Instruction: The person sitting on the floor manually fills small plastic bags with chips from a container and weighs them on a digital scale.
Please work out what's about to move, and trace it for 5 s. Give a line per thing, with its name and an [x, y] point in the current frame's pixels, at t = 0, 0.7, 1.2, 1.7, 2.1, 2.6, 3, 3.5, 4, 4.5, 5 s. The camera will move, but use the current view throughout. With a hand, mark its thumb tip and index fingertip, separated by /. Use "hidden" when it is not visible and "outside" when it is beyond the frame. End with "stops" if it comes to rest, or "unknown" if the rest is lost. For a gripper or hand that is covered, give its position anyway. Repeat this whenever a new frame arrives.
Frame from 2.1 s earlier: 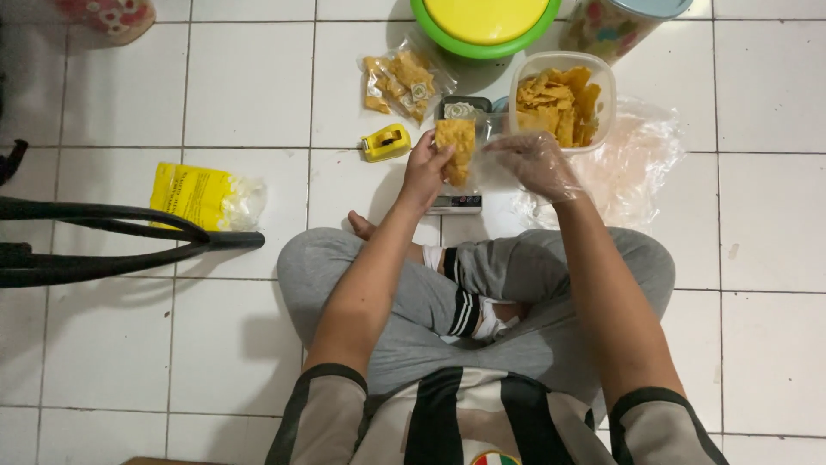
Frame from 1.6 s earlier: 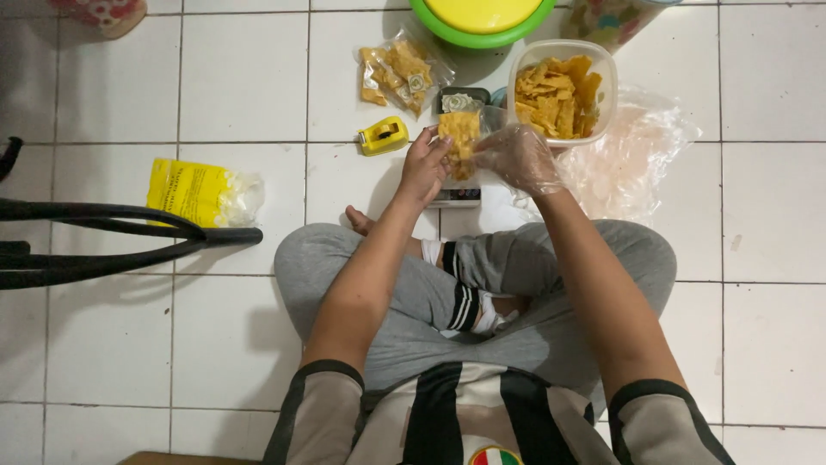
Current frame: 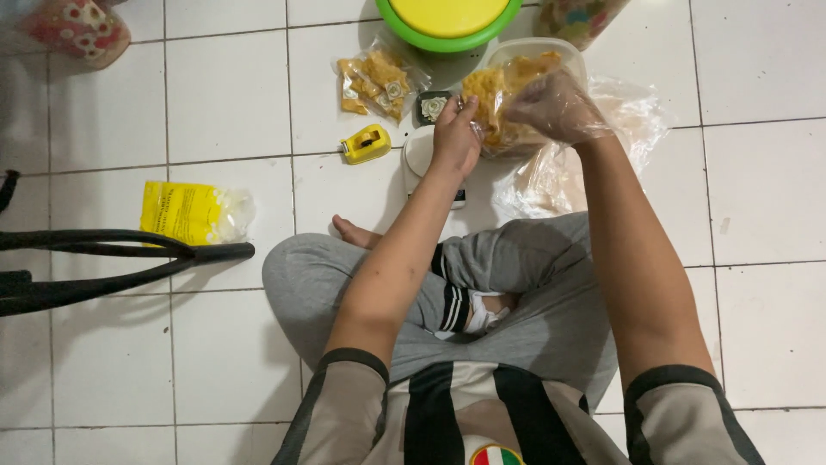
left hand: [473, 100]/[475, 89] [475, 98]/[481, 89] [476, 99]/[474, 92] [475, 100]/[481, 92] [470, 100]/[477, 94] [465, 98]/[476, 90] [461, 99]/[473, 91] [471, 104]/[475, 92] [481, 107]/[486, 92] [473, 108]/[478, 93] [485, 130]/[484, 91]
right hand: [513, 117]/[513, 112] [503, 129]/[511, 114] [510, 116]/[518, 106] [520, 100]/[525, 103] [523, 100]/[528, 91] [509, 103]/[527, 89] [525, 96]/[529, 99] [521, 102]/[513, 76] [517, 102]/[515, 94] [518, 118]/[525, 100] [521, 109]/[529, 99]

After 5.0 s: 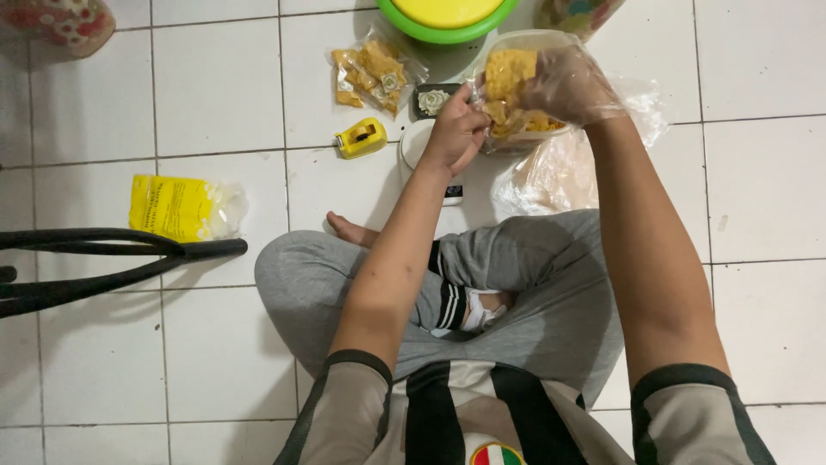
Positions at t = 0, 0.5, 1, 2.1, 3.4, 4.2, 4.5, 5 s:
small clear plastic bag of chips: [507, 85] [508, 85] [510, 81] [456, 108] [428, 110] [431, 144] [436, 147] [427, 138]
left hand: [487, 121]/[485, 80] [484, 103]/[484, 90] [487, 99]/[484, 95] [418, 101]/[448, 91] [415, 143]/[431, 147] [395, 142]/[389, 138] [413, 145]/[417, 142] [399, 122]/[388, 106]
right hand: [525, 99]/[533, 89] [519, 103]/[520, 94] [511, 109]/[510, 95] [574, 36]/[582, 30] [468, 88]/[469, 95] [464, 88]/[470, 100] [462, 90]/[468, 93] [461, 160]/[463, 153]

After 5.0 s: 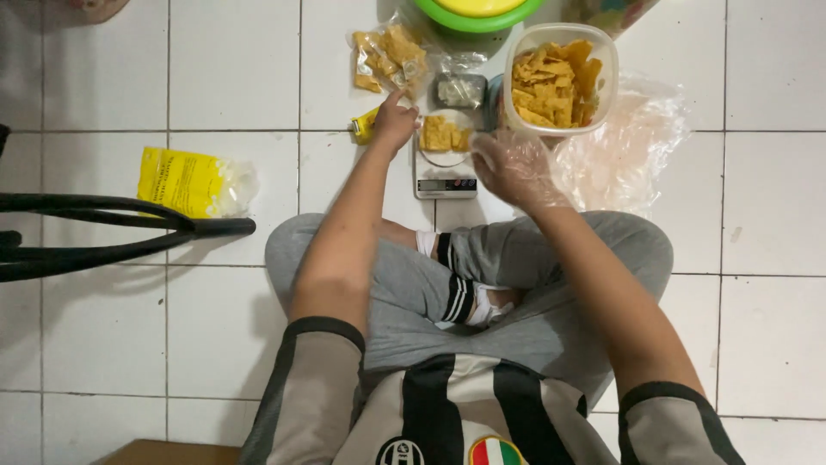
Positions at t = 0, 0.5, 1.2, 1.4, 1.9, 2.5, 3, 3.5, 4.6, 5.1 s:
small clear plastic bag of chips: [447, 129] [447, 129] [447, 129] [443, 126] [436, 128] [393, 75] [370, 80] [372, 84] [374, 73] [388, 80]
small pale packet: hidden hidden hidden hidden hidden hidden hidden hidden [444, 78] [448, 56]
left hand: [415, 111]/[405, 94] [403, 153]/[401, 147] [418, 152]/[415, 149] [420, 154]/[418, 152] [422, 157]/[419, 154] [356, 89]/[384, 93] [327, 86]/[351, 80] [332, 87]/[353, 81] [333, 76]/[353, 77] [351, 84]/[368, 91]
right hand: [480, 155]/[481, 147] [487, 178]/[489, 170] [465, 162]/[484, 126] [452, 129]/[490, 97] [453, 106]/[491, 88] [390, 120]/[392, 125] [453, 103]/[451, 88] [450, 96]/[476, 92] [448, 71]/[448, 65] [454, 53]/[462, 51]

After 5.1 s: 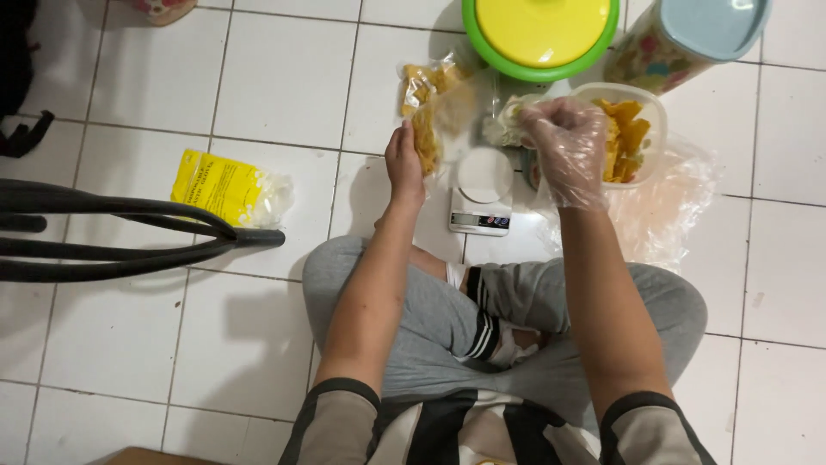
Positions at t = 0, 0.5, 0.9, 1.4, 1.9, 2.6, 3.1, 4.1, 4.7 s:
small clear plastic bag of chips: [443, 127] [461, 163] [469, 165] [481, 172] [497, 189] [497, 206] stops
small pale packet: [514, 118] [481, 170] [474, 166] [480, 179] [485, 191] [480, 210] [472, 217] hidden hidden
left hand: [405, 126]/[419, 133] [429, 143]/[438, 151] [440, 150]/[449, 155] [457, 160]/[464, 175] [450, 150]/[490, 183] [473, 178]/[483, 181] [463, 173]/[472, 172] [476, 190]/[486, 184] [480, 195]/[486, 192]
right hand: [521, 116]/[528, 115] [469, 167]/[502, 165] [466, 161]/[490, 165] [513, 178]/[520, 156] [509, 185]/[512, 183] [513, 208]/[525, 217] [509, 212]/[518, 216] [514, 208]/[517, 203] [518, 203]/[520, 199]

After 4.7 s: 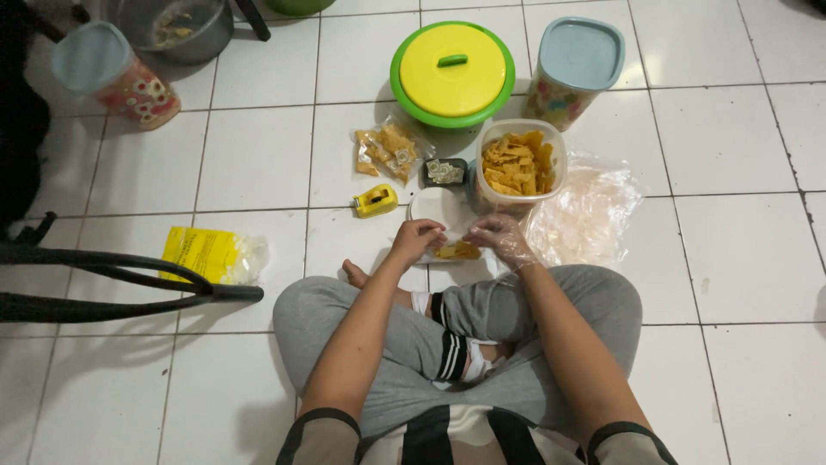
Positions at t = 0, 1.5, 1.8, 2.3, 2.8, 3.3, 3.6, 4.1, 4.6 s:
left hand: [439, 231]/[443, 229] [430, 218]/[441, 223] [429, 214]/[438, 213] [430, 216]/[440, 214] [425, 218]/[436, 213] [431, 217]/[434, 205] [435, 223]/[440, 218] [436, 229]/[441, 226] [428, 219]/[436, 211]
right hand: [470, 231]/[471, 228] [474, 224]/[476, 227] [480, 218]/[477, 218] [477, 219]/[476, 214] [484, 223]/[479, 214] [479, 219]/[481, 208] [470, 230]/[472, 219] [475, 229]/[474, 223] [486, 227]/[480, 216]

